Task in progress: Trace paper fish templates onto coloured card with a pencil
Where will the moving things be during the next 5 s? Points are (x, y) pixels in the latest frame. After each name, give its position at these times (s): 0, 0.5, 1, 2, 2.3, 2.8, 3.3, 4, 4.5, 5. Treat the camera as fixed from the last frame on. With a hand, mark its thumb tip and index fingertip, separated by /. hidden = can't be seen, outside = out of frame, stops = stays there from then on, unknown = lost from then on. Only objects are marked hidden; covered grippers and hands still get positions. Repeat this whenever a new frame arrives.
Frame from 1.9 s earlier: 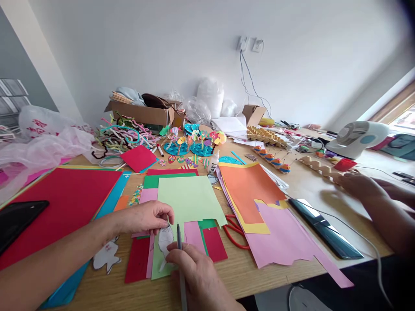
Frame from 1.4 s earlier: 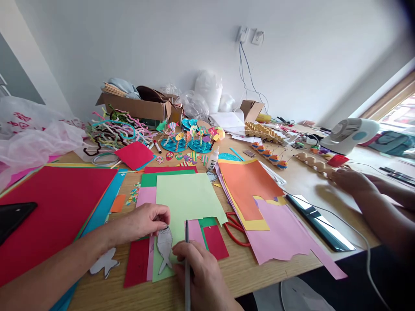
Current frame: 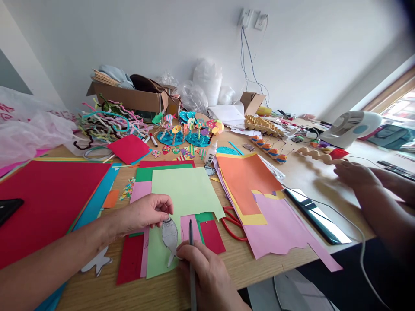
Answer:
grey pen with black tip: (192, 264) (187, 269) (186, 271) (190, 276) (192, 279) (211, 268) (203, 276) (198, 280) (205, 276) (199, 273)
left hand: (172, 219)/(171, 216) (170, 219)/(173, 217) (163, 235)/(162, 248) (153, 237)/(168, 251) (152, 237)/(169, 251) (150, 239)/(169, 253) stops
right hand: (188, 259)/(175, 260) (188, 255)/(176, 268) (187, 258)/(174, 270) (187, 254)/(177, 267) (187, 255)/(177, 266) (201, 248)/(194, 253) (191, 257)/(185, 261) (187, 257)/(180, 269) (193, 253)/(187, 263) (189, 251)/(182, 256)

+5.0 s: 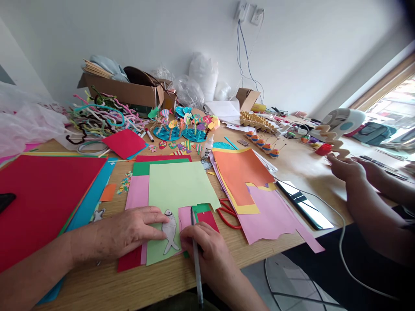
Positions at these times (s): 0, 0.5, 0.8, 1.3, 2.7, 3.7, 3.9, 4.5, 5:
grey pen with black tip: (196, 258) (195, 257) (194, 258) (195, 256) (195, 256) (217, 248) (214, 241) (212, 239) (210, 240)
left hand: (149, 232)/(168, 243) (150, 234)/(167, 242) (151, 235)/(167, 242) (154, 234)/(168, 239) (167, 230)/(173, 233) (161, 235)/(171, 239) (156, 239)/(171, 243) (162, 244)/(173, 249) (162, 246)/(177, 251)
right hand: (187, 239)/(180, 244) (187, 239)/(180, 247) (188, 238)/(179, 246) (187, 239)/(179, 244) (186, 239)/(178, 244) (193, 232)/(185, 229) (190, 229)/(183, 236) (195, 245)/(192, 248) (195, 248)/(193, 250)

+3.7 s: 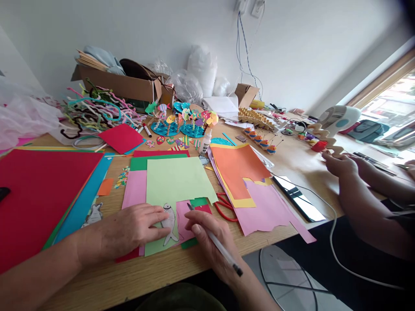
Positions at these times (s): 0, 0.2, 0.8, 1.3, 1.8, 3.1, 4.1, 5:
grey pen with black tip: (213, 238) (211, 232) (209, 231) (207, 231) (207, 231) (199, 226) (205, 230) (198, 217)
left hand: (159, 228)/(169, 232) (155, 231)/(169, 235) (160, 236)/(171, 241) (160, 238)/(175, 242) (157, 238)/(176, 242) (160, 241)/(181, 241) stops
right hand: (191, 224)/(182, 221) (188, 221)/(180, 228) (192, 236)/(189, 240) (192, 239)/(190, 241) (192, 240)/(190, 240) (183, 232)/(181, 234) (189, 238)/(188, 240) (184, 226)/(184, 225)

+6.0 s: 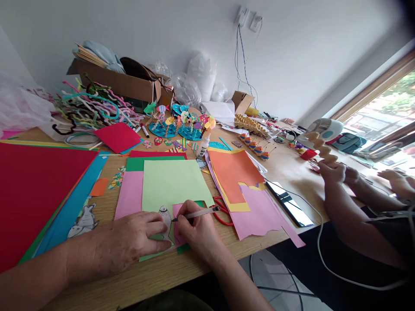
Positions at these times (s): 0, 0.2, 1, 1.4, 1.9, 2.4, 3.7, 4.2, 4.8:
grey pen with black tip: (196, 214) (196, 213) (195, 212) (195, 211) (193, 210) (189, 205) (187, 199) (184, 201) (182, 202)
right hand: (183, 220)/(183, 221) (181, 220)/(182, 221) (180, 216)/(181, 219) (180, 215)/(180, 217) (179, 214)/(178, 216) (176, 209)/(175, 211) (172, 203)/(171, 205) (170, 205)/(170, 206) (169, 206)/(168, 208)

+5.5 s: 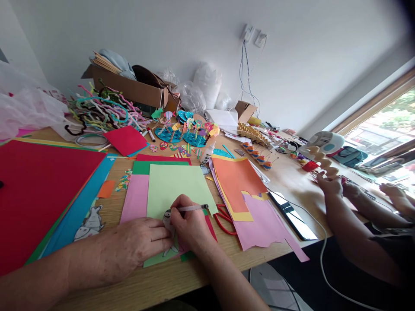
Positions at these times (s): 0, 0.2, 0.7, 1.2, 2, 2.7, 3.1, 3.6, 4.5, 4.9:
grey pen with black tip: (187, 208) (187, 209) (185, 213) (189, 221) (191, 222) (190, 223) stops
left hand: (157, 252)/(178, 250) (153, 252)/(175, 252) (151, 256)/(179, 250) (144, 255)/(178, 253) (156, 208)/(170, 227) (156, 208)/(168, 223) (152, 211)/(166, 224) (154, 211)/(166, 224) (157, 213)/(166, 228) (159, 212)/(165, 227)
right hand: (174, 211)/(173, 213) (173, 214)/(173, 216) (172, 220)/(170, 220) (175, 215)/(173, 218) (179, 212)/(177, 217) (172, 220)/(171, 223) (171, 221)/(171, 223) stops

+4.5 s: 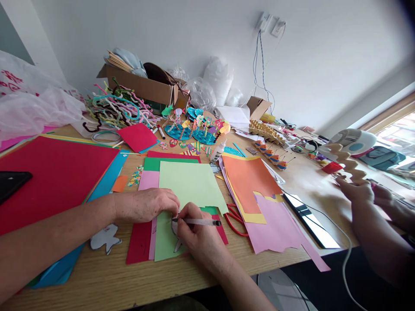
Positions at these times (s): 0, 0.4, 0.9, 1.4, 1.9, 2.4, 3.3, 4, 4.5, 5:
grey pen with black tip: (197, 222) (198, 221) (197, 223) (197, 224) (198, 225) (198, 227) (202, 234) (209, 240) stops
left hand: (167, 209)/(176, 225) (169, 209)/(176, 224) (169, 210)/(175, 225) (167, 210)/(176, 226) (168, 210)/(176, 225) (168, 211)/(174, 227) (168, 210)/(174, 226) (167, 209)/(174, 226) (160, 220)/(178, 237) (167, 226)/(177, 242)
right hand: (181, 221)/(181, 224) (181, 219)/(181, 223) (181, 223)/(181, 225) (182, 223)/(182, 226) (181, 223)/(182, 225) (181, 225)/(181, 229) (184, 234)/(183, 236) (191, 242)/(192, 244) stops

